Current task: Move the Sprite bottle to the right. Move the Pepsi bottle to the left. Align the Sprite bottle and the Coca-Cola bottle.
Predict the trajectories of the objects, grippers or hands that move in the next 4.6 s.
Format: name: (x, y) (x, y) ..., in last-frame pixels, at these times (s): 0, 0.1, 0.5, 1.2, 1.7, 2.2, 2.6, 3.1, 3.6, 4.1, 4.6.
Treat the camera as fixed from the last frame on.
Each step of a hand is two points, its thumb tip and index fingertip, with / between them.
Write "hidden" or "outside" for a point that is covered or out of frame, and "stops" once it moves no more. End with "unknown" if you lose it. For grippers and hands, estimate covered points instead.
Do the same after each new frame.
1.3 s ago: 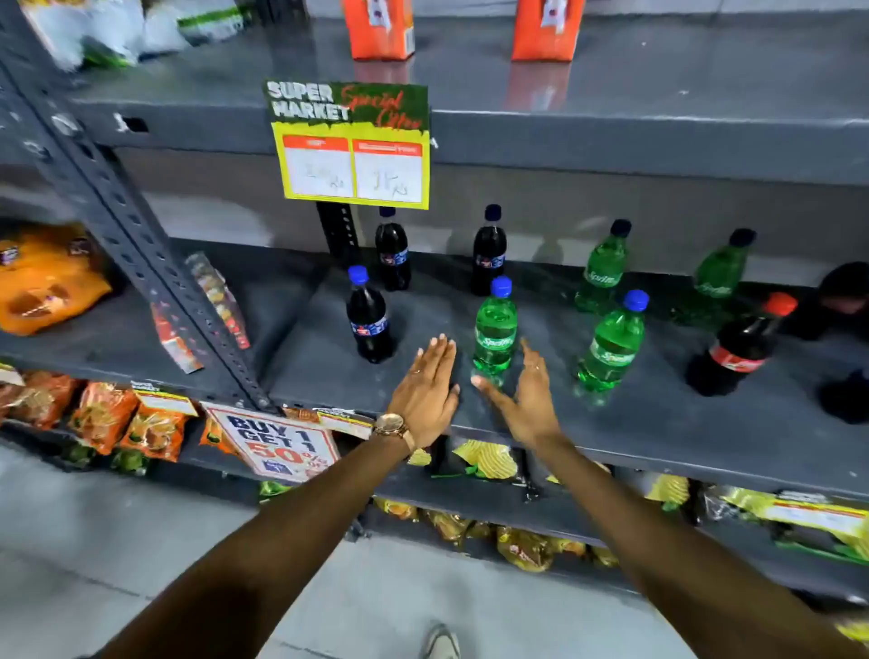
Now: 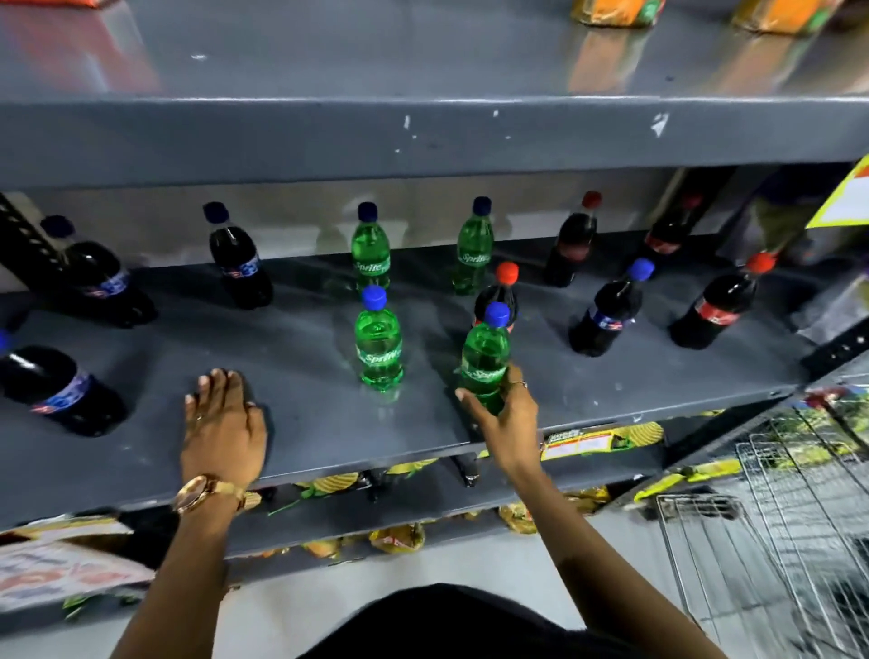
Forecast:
green Sprite bottle: (485, 357) (481, 355) (482, 353) (482, 353) (482, 353) (482, 353) (482, 353) (482, 353) (476, 353) (504, 348) (517, 329)
Pepsi bottle with blue cap: (610, 311) (610, 311) (610, 311) (572, 365) (298, 392) (256, 359) (248, 359) (235, 360) stops
Coca-Cola bottle with red cap: (497, 302) (497, 302) (497, 302) (497, 302) (497, 302) (497, 302) (497, 302) (497, 302) (494, 312) (608, 323) (620, 310)
left hand: (245, 409)/(226, 380) (245, 408)/(226, 379) (245, 407)/(229, 376) (249, 401)/(226, 375) (236, 413)/(221, 376) (232, 417)/(215, 376) (230, 416)/(215, 376) (295, 463)/(267, 416) (503, 383)/(457, 365) (529, 377)/(486, 362) (545, 357)/(503, 346)
right hand: (460, 390)/(485, 367) (455, 388)/(481, 362) (562, 357)/(593, 352) (536, 392)/(568, 375) (252, 437)/(287, 402) (221, 406)/(254, 367) (218, 407)/(259, 366) (384, 414)/(374, 422) (491, 370)/(499, 323) (583, 365)/(593, 342) (594, 346)/(610, 320)

